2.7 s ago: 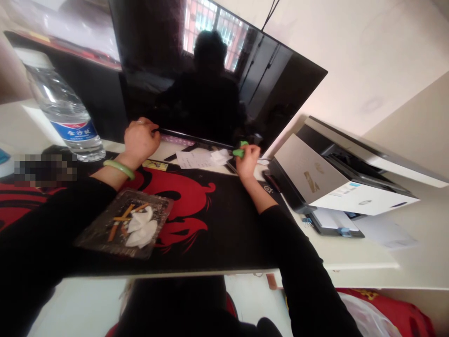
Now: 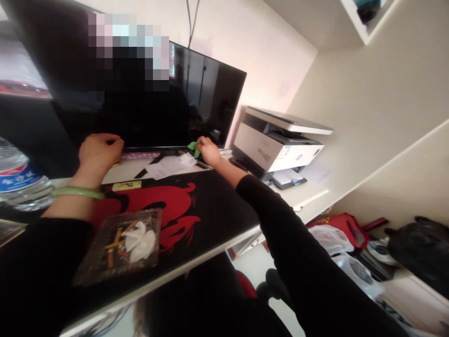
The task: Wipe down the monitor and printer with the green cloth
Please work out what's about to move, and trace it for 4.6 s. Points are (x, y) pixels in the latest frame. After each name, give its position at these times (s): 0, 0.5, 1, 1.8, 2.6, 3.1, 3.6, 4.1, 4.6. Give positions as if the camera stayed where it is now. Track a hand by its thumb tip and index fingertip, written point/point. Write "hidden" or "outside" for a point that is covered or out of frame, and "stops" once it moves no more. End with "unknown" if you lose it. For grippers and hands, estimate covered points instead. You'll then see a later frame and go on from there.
green and grey cleaning cloth: (194, 148) (229, 165) (306, 210) (331, 195) (329, 170) (366, 112) (313, 114) (303, 118) (284, 116)
right hand: (199, 148)/(194, 151) (233, 155)/(227, 157) (313, 193)/(300, 197) (331, 181)/(317, 183) (342, 160)/(335, 160) (385, 108)/(377, 104) (310, 116)/(300, 115) (303, 123)/(291, 117) (287, 122)/(275, 113)

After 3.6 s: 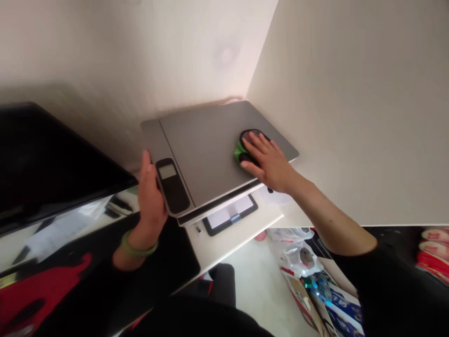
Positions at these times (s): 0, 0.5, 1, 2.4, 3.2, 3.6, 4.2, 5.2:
green and grey cleaning cloth: (250, 148) (221, 171) (194, 163) (242, 115) (215, 125) (156, 137) (156, 131) (271, 143)
right hand: (237, 163)/(237, 140) (214, 190)/(202, 168) (189, 185)/(175, 161) (232, 126)/(227, 112) (209, 138)/(200, 125) (156, 156)/(138, 144) (152, 145)/(140, 134) (259, 153)/(254, 138)

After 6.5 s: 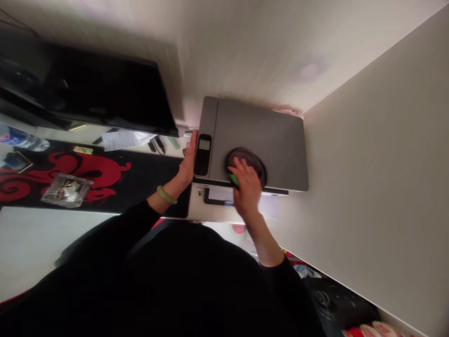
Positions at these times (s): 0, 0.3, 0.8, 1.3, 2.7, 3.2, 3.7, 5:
green and grey cleaning cloth: (245, 168) (194, 172) (161, 166) (199, 122) hidden hidden (193, 166) (200, 100)
left hand: (189, 141)/(198, 130) (165, 140)/(187, 132) (160, 167)/(177, 160) (199, 126)/(206, 114) unknown
right hand: (237, 186)/(227, 169) (194, 187)/(179, 179) (150, 192)/(150, 164) (210, 182)/(223, 162) (207, 189)/(219, 167) (208, 187)/(213, 171) (206, 188)/(217, 169) (218, 200)/(230, 191)

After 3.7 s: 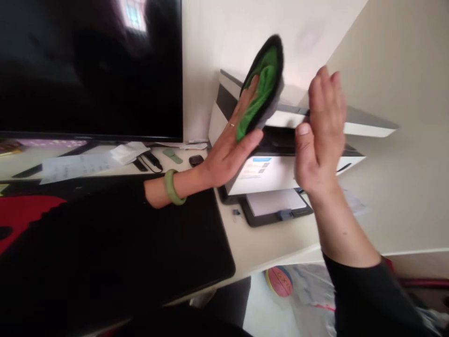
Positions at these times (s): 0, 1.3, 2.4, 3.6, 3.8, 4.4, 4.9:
green and grey cleaning cloth: (262, 89) (215, 71) (236, 109) (247, 128) (253, 128) (234, 104) (222, 90)
left hand: (259, 129)/(265, 96) (221, 59)/(226, 68) (251, 120)/(260, 110) (260, 152)/(263, 122) (263, 157)/(268, 125) unknown
right hand: (297, 132)/(311, 79) (308, 175)/(323, 145) (301, 181)/(322, 149) (293, 177)/(311, 147) (293, 178)/(312, 148) (294, 177)/(313, 147) (296, 175)/(312, 146)

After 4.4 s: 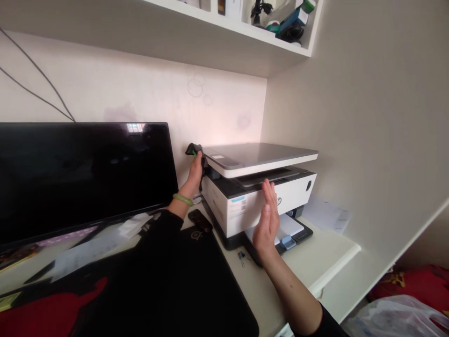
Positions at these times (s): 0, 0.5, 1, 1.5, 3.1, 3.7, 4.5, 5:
green and grey cleaning cloth: (210, 170) (202, 163) (221, 184) (197, 154) (265, 235) (237, 173) (240, 176) (244, 182)
right hand: (266, 206)/(266, 183) (267, 204)/(266, 182) (269, 205)/(266, 182) (272, 202)/(271, 180) (263, 265)/(273, 220) (229, 178)/(227, 175) (235, 174)/(235, 172) (235, 178)/(237, 175)

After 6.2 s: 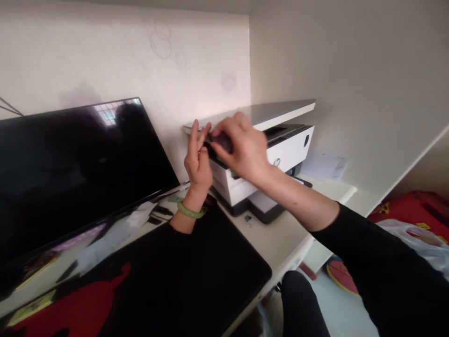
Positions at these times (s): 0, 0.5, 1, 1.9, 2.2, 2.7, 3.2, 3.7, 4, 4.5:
green and grey cleaning cloth: (222, 147) (245, 146) (224, 145) (252, 135) (289, 128) (272, 137) (298, 122) (296, 123) (295, 123) (276, 159)
left hand: (204, 145)/(197, 120) (223, 147)/(219, 120) (220, 142)/(218, 119) (221, 145)/(217, 118) (225, 144)/(218, 118) (224, 144)/(217, 118) (225, 143)/(219, 117) (225, 144)/(217, 117) (223, 144)/(216, 117) (221, 141)/(217, 116)
right hand: (215, 139)/(215, 134) (239, 133)/(240, 130) (229, 137)/(227, 136) (258, 125)/(253, 128) (289, 110)/(286, 114) (280, 117)/(279, 118) (305, 104)/(304, 104) (310, 101)/(308, 102) (307, 105)/(305, 104) (277, 131)/(270, 133)

